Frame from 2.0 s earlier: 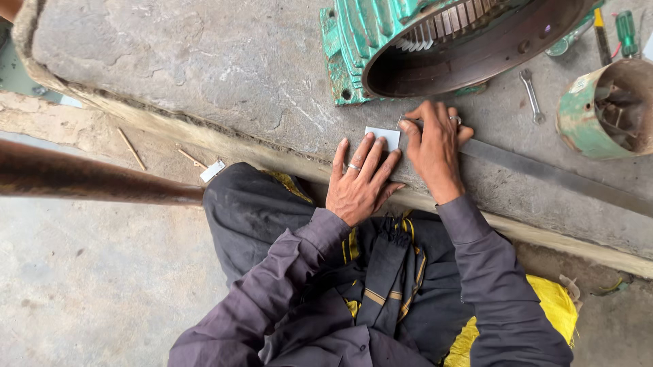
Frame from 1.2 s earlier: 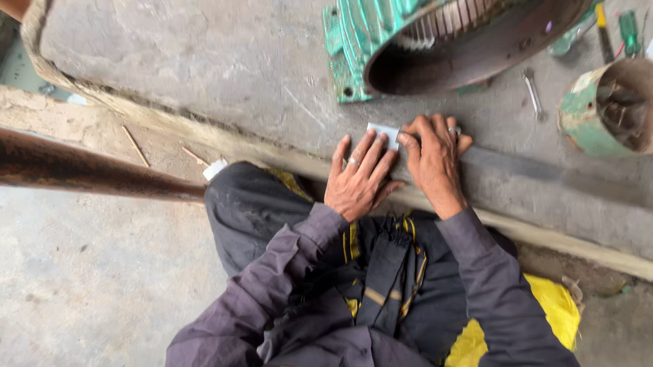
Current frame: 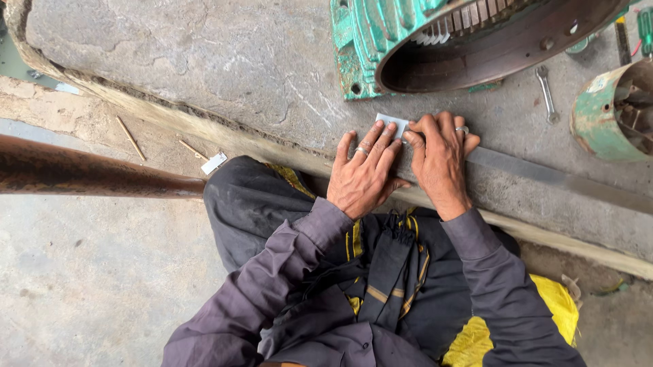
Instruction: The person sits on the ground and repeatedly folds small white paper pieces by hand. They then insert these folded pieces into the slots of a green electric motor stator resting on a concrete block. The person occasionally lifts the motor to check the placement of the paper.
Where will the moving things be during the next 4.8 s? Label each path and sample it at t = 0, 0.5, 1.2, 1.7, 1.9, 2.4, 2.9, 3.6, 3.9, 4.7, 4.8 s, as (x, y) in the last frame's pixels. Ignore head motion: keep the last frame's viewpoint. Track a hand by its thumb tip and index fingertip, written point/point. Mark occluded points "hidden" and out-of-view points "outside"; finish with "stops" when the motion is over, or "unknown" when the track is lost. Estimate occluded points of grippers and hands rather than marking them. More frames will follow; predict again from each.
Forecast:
small white paper piece: (392, 127) (387, 126) (365, 151) (404, 143) (420, 139) (430, 142) (422, 132) (444, 109) (441, 113) (443, 136) (443, 138)
long steel ruler: (566, 181) (595, 198) (585, 192) stops
left hand: (409, 184)/(395, 136) (404, 178)/(395, 134) (362, 170)/(371, 149) (375, 154)/(373, 143) (415, 131)/(411, 123) (428, 136)/(427, 129) (424, 119)/(417, 119) (425, 125)/(421, 122) (427, 130)/(422, 126) (432, 147)/(429, 138) (431, 147)/(428, 138)
right hand: (406, 133)/(413, 129) (408, 132)/(413, 130) (407, 168)/(410, 162) (416, 163)/(421, 146) (432, 136)/(427, 132) (448, 133)/(444, 128) (440, 123)/(437, 120) (455, 128)/(455, 111) (435, 128)/(433, 129) (459, 144)/(437, 123) (453, 150)/(436, 124)

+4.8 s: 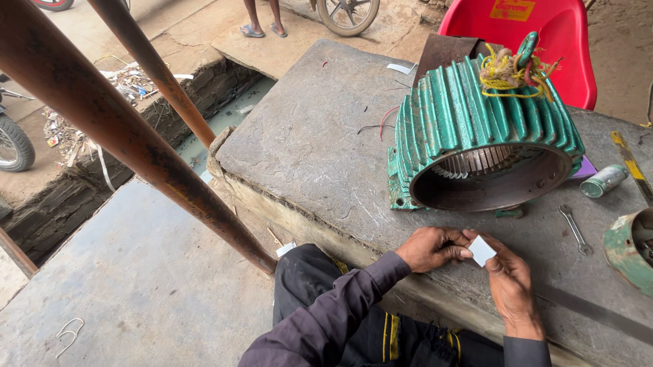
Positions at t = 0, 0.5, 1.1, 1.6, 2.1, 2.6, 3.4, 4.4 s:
small white paper piece: (481, 251) (477, 238) stops
left hand: (470, 256)/(469, 250) (465, 243)/(465, 222) (465, 245)/(465, 235) (463, 245)/(465, 232) (461, 243)/(465, 228) (463, 246)/(466, 233) (456, 245)/(466, 221) (459, 246)/(467, 225)
right hand: (488, 261)/(476, 239) (479, 253)/(483, 241) (470, 254)/(479, 234) (468, 253)/(474, 235) (470, 251)/(475, 236) (471, 252)/(474, 239) (462, 251)/(475, 235) (467, 249)/(476, 235)

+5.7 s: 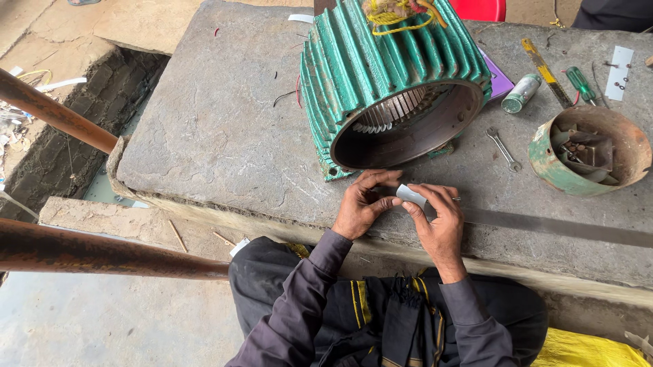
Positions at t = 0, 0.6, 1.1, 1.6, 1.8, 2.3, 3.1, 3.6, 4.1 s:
small white paper piece: (411, 196) (405, 197) (405, 198) (409, 196) (408, 197) (415, 192) (408, 199) (405, 198) (411, 178)
left hand: (399, 203)/(399, 175) (386, 188)/(389, 167) (384, 185)/(388, 168) (384, 185)/(388, 167) (386, 188)/(390, 169) (388, 188)/(390, 170) (400, 199)/(402, 194) (400, 198)/(402, 193) (381, 196)/(380, 184)
right hand: (403, 205)/(411, 187) (396, 210)/(403, 187) (397, 210)/(404, 188) (400, 208)/(408, 186) (399, 208)/(406, 187) (405, 204)/(415, 184) (410, 201)/(414, 197) (409, 201)/(413, 197) (417, 181)/(419, 177)

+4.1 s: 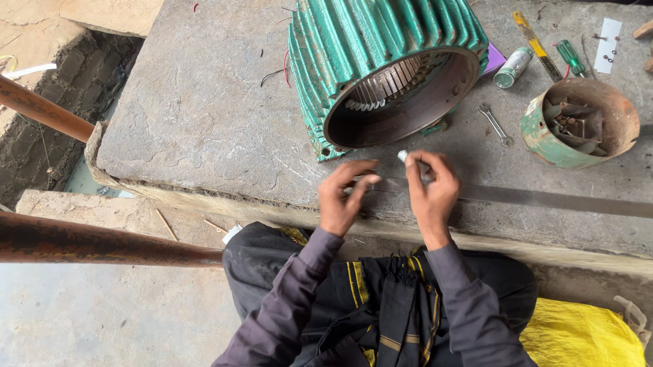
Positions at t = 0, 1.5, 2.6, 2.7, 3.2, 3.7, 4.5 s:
small white paper piece: (403, 156) (401, 110) (396, 105) stops
left hand: (374, 176)/(372, 164) (285, 139)/(285, 134) stops
right hand: (409, 159)/(412, 155) (397, 116)/(407, 95) (403, 121)/(419, 95) (403, 116)/(424, 98) (389, 113)/(404, 110) (390, 115)/(405, 103) (402, 106)/(402, 103)

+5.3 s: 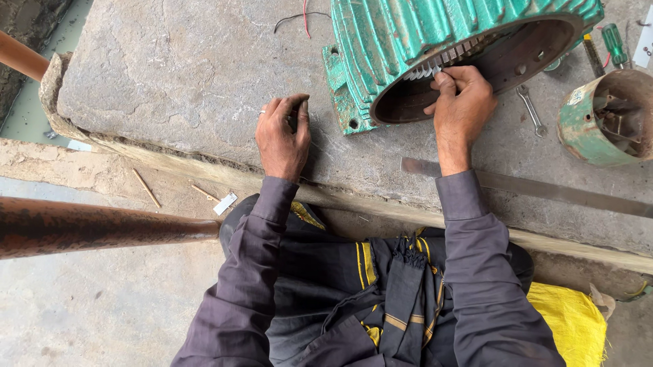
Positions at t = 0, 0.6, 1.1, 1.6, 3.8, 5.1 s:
left hand: (304, 105)/(304, 99) (303, 107)/(303, 100) (305, 106)/(305, 99) (305, 104)/(305, 97) (258, 132)/(255, 142) (441, 281)/(436, 271)
right hand: (440, 74)/(441, 74) (436, 75)/(441, 71) (437, 74)/(442, 71) (438, 69)/(441, 73) (511, 293)/(529, 300) (438, 272)/(439, 260)

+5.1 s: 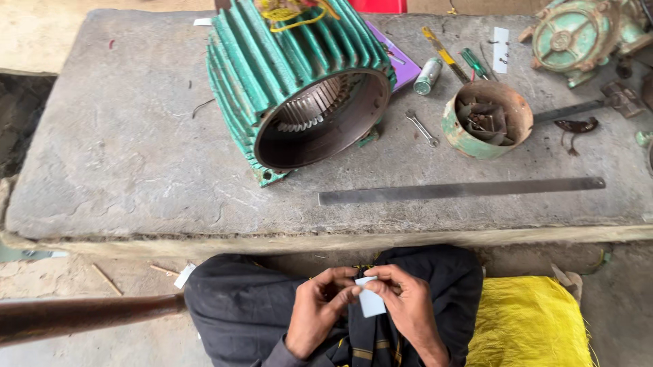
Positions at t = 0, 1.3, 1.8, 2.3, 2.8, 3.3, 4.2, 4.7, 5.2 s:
small white paper piece: (370, 297) (359, 293) (365, 293) (369, 272) (368, 270) (365, 275) (357, 274) (365, 271) (370, 271)
left hand: (360, 292)/(359, 284) (356, 289)/(353, 278) (360, 288)/(356, 278) (363, 268)/(358, 255) (361, 261)/(358, 250) (355, 265)/(356, 257) (352, 268)/(350, 259) (357, 263)/(357, 253) (360, 261)/(359, 252)
right hand: (369, 285)/(370, 273) (366, 288)/(363, 276) (371, 283)/(370, 271) (374, 260)/(374, 248) (372, 254)/(373, 245) (375, 259)/(374, 251) (366, 259)/(367, 247) (372, 257)/(373, 246) (376, 256)/(375, 245)

